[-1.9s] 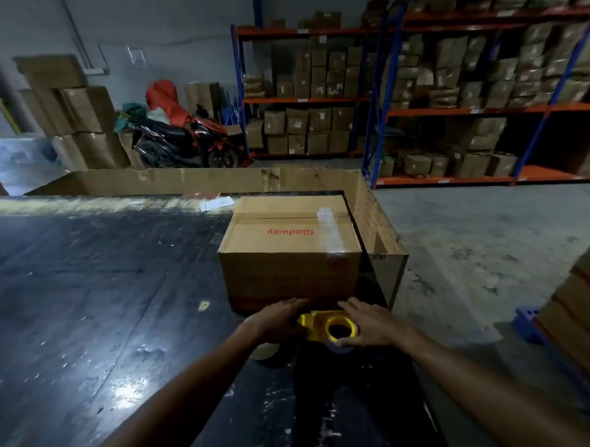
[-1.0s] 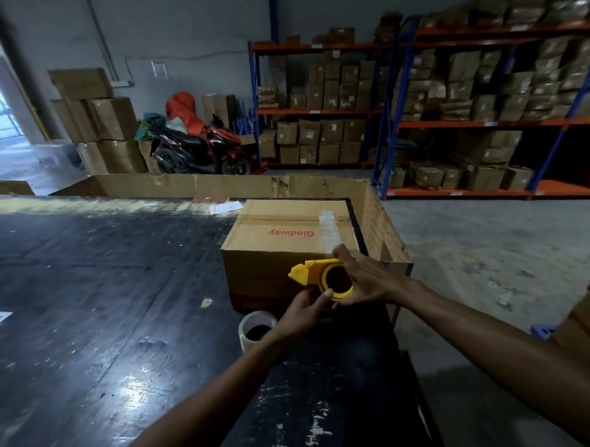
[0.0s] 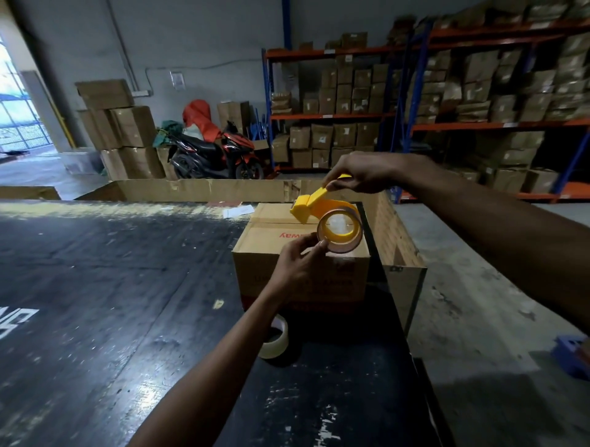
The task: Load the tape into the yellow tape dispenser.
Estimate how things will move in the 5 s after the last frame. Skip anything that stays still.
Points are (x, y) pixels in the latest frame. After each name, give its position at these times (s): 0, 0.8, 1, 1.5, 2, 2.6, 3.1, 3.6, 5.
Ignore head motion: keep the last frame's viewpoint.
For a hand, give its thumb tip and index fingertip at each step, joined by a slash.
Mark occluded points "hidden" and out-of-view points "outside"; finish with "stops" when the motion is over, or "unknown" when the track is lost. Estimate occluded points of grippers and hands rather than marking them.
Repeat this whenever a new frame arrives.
yellow tape dispenser: (327, 216) (321, 200) (321, 201) (312, 210) (305, 219) (299, 215) (290, 206) (296, 192) (312, 194)
nearly empty white tape roll: (339, 231) (336, 336) stops
clear packing tape roll: (271, 337) (271, 337) (271, 337) (271, 337) (268, 332) (270, 262) (271, 235) (272, 199) (303, 201)
left hand: (324, 240)/(326, 233) (326, 334)/(315, 342) (329, 337)/(317, 347) (302, 308)/(289, 315) (293, 342)/(260, 314) (302, 278)/(262, 249) unknown
right hand: (332, 186)/(323, 188) (329, 165)/(321, 170) (330, 166)/(320, 170) (322, 175)/(313, 179) (313, 187)/(306, 189) (305, 185)/(299, 187) (297, 174)/(291, 176) (308, 199)/(306, 178) (319, 194)/(312, 188)

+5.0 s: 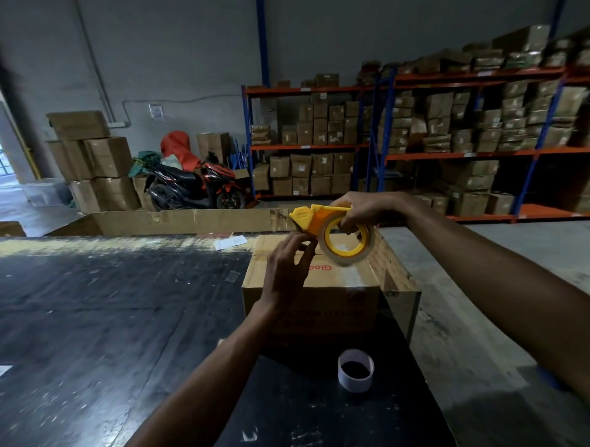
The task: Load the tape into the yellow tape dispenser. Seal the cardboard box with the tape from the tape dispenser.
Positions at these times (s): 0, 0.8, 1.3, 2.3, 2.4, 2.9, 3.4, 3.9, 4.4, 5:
yellow tape dispenser: (329, 229) (332, 226) (343, 228) (364, 248) (365, 249) (354, 259) (339, 259) (342, 259) (343, 268) (347, 274)
clear packing tape roll: (346, 241) (346, 238) (359, 237) (379, 259) (380, 261) (367, 272) (351, 264) (354, 260) (356, 268) (361, 276)
left hand: (313, 246)/(311, 237) (289, 225)/(288, 220) (306, 228)/(316, 236) (315, 216)/(319, 223) (324, 218)/(326, 224) (341, 239)/(341, 243) (338, 242)/(338, 244) (338, 238)/(336, 232) (341, 263)/(344, 246) (344, 271)/(347, 251)
right hand: (337, 228)/(328, 222) (335, 226)/(334, 227) (350, 224)/(329, 202) (366, 242)/(356, 226) (365, 247)/(363, 236) (349, 259)/(359, 253) (334, 253)/(347, 248) (337, 248)/(351, 245) (338, 253)/(351, 250) (340, 260)/(353, 258)

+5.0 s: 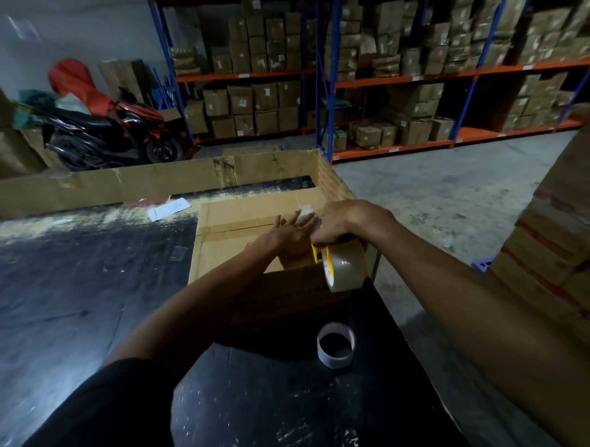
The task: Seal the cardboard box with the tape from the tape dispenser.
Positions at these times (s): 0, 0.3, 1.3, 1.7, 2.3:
yellow tape dispenser: (323, 255) (326, 266) (342, 295) (303, 333) (244, 357)
clear packing tape roll: (345, 265) (348, 277) (362, 306) (321, 345) (258, 364)
left hand: (314, 240)/(314, 215) (316, 241)/(314, 218) (323, 241)/(319, 221) (298, 230)/(297, 229) (251, 248)/(252, 230)
right hand: (313, 240)/(328, 233) (318, 248)/(330, 239) (335, 272)/(353, 273) (308, 332)/(309, 313) (251, 351)/(250, 332)

